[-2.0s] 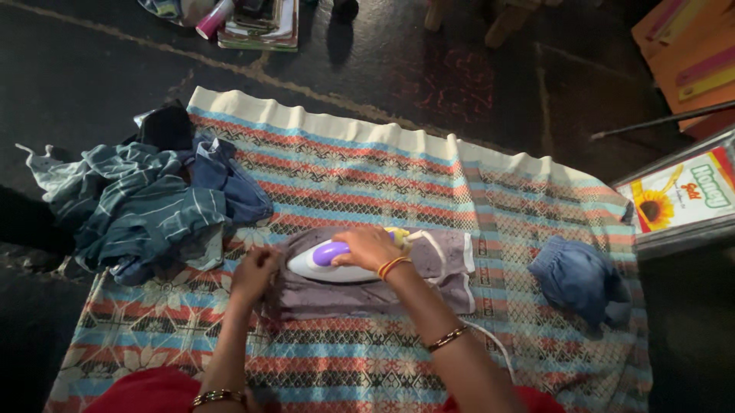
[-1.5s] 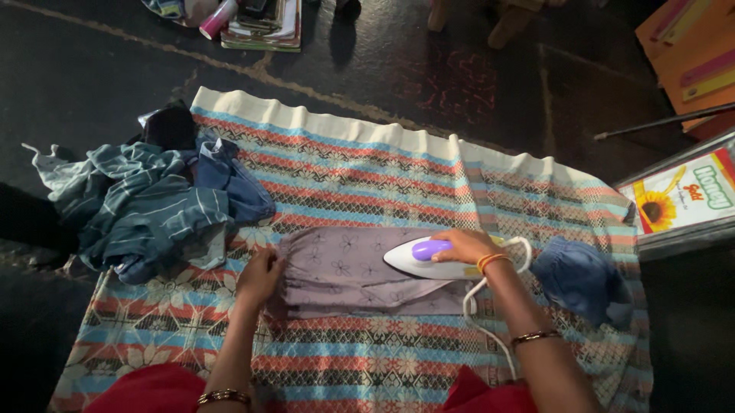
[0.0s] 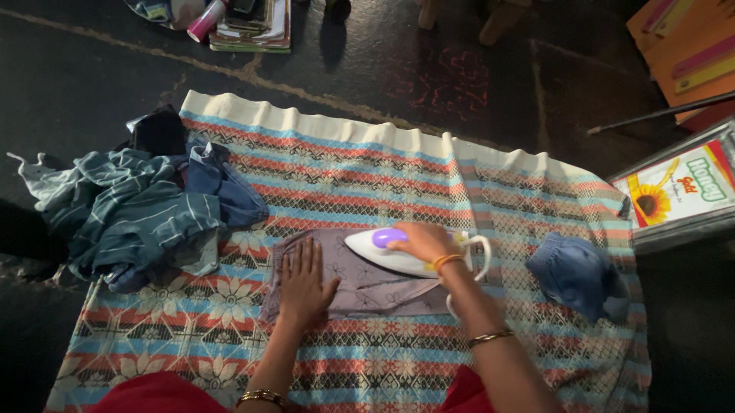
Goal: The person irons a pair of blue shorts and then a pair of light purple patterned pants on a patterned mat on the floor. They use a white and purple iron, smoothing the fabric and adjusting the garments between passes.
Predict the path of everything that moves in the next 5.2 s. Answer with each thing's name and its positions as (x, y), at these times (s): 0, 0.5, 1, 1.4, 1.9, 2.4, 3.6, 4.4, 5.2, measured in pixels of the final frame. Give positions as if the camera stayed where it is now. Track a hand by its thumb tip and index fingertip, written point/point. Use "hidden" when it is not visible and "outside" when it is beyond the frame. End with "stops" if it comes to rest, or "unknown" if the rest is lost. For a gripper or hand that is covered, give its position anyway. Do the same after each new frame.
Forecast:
white and purple iron: (399, 251) (406, 247) (457, 256) (471, 255) (485, 272) (492, 271) (401, 259) (339, 251) (336, 264)
left hand: (337, 276)/(315, 243) (336, 278)/(313, 243) (336, 278)/(313, 243) (336, 279)/(313, 244) (335, 280)/(313, 244) (336, 277)/(313, 242) (279, 260)/(261, 241) (267, 248)/(262, 248) (268, 245)/(265, 245)
right hand: (386, 247)/(394, 232) (391, 236)/(401, 222) (448, 237)/(462, 229) (461, 233)/(477, 227) (479, 249)/(496, 246) (486, 249)/(504, 240) (392, 263)/(391, 241) (322, 248)/(333, 232) (320, 266)/(327, 246)

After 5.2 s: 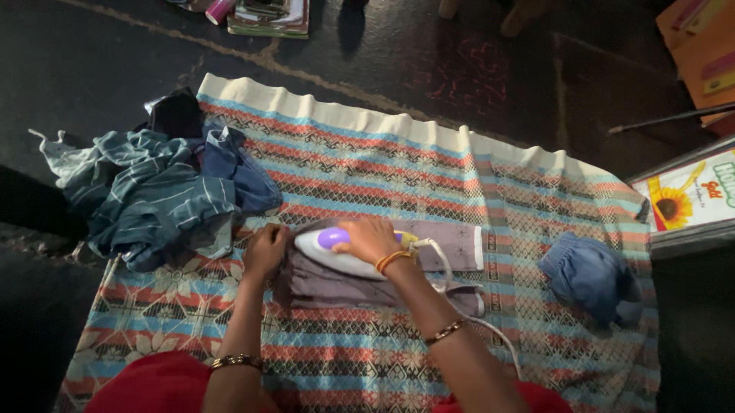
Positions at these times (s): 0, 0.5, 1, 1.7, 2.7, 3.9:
white and purple iron: (349, 250) (350, 248) (361, 257) (407, 251) (378, 244) (429, 247)
left hand: (283, 229)/(279, 229) (281, 226)/(278, 228) (293, 235)/(284, 235) (285, 234)/(278, 232) (286, 224)/(282, 224) (357, 262)/(325, 224)
right hand: (334, 251)/(341, 232) (334, 246)/(340, 226) (349, 264)/(352, 239) (397, 258)/(396, 233) (362, 242)/(368, 218) (415, 232)/(429, 222)

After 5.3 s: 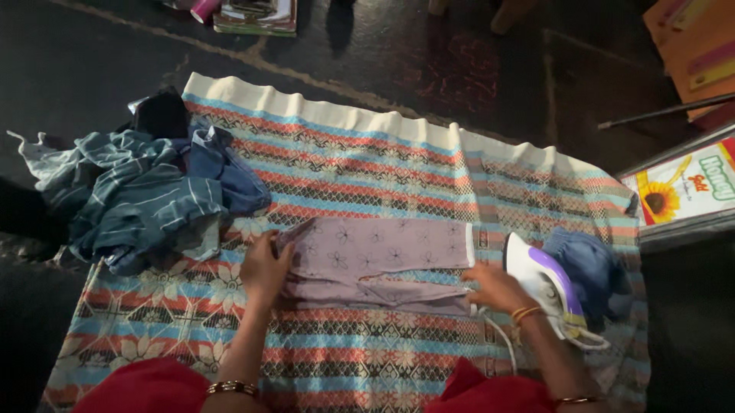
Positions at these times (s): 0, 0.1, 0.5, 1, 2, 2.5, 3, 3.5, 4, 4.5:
white and purple iron: (543, 285) (543, 285) (543, 285) (543, 285) (543, 285) (543, 285) (543, 285) (543, 285) (542, 287) (524, 272)
light purple patterned pants: (370, 264) (372, 263) (372, 263) (381, 217) (358, 230) (351, 251) (355, 243) (356, 245) (352, 239) (352, 239)
left hand: (291, 244)/(274, 231) (285, 241)/(277, 235) (282, 233)/(276, 232) (276, 188)/(279, 187) (285, 248)/(279, 254) (275, 242)/(262, 235) (320, 263)/(301, 225) (323, 266)/(309, 225) (334, 281)/(337, 260) (328, 286)/(313, 243)
right hand: (468, 297)/(464, 276) (463, 297)/(461, 288) (459, 269)/(464, 268) (477, 236)/(492, 213) (463, 270)/(470, 260) (457, 243)/(448, 223) (439, 212)/(439, 196) (442, 222)/(442, 207) (532, 266)/(552, 257) (517, 260)/(534, 251)

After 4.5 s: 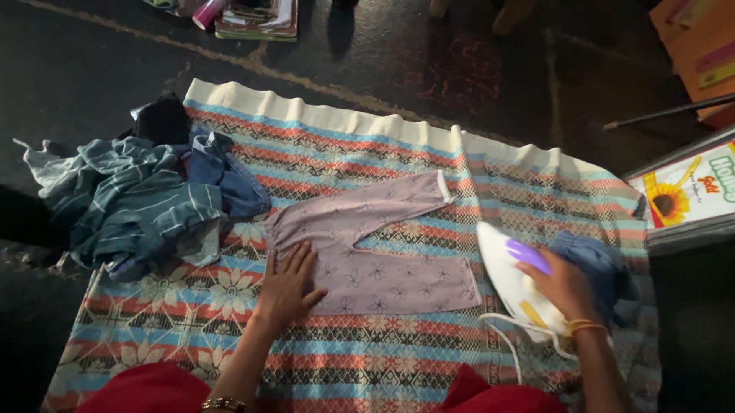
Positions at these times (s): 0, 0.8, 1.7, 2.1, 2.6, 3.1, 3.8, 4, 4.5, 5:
white and purple iron: (525, 278) (379, 278) (338, 281) (332, 289) (418, 290) (340, 275) (329, 288) (332, 292) (412, 282) (398, 287)
left hand: (327, 290)/(311, 247) (282, 261)/(262, 253) (271, 252)/(267, 254) (269, 256)/(265, 256) (277, 274)/(270, 269) (274, 284)/(263, 273) (271, 289)/(266, 281) (266, 285)/(262, 280) (266, 283)/(257, 278) (317, 276)/(326, 242)
right hand: (518, 265)/(536, 255) (363, 280)/(376, 256) (327, 289)/(337, 262) (325, 301)/(333, 273) (409, 297)/(413, 269) (323, 282)/(339, 260) (317, 297)/(332, 271) (321, 304)/(332, 276) (401, 286)/(406, 263) (382, 292)/(393, 265)

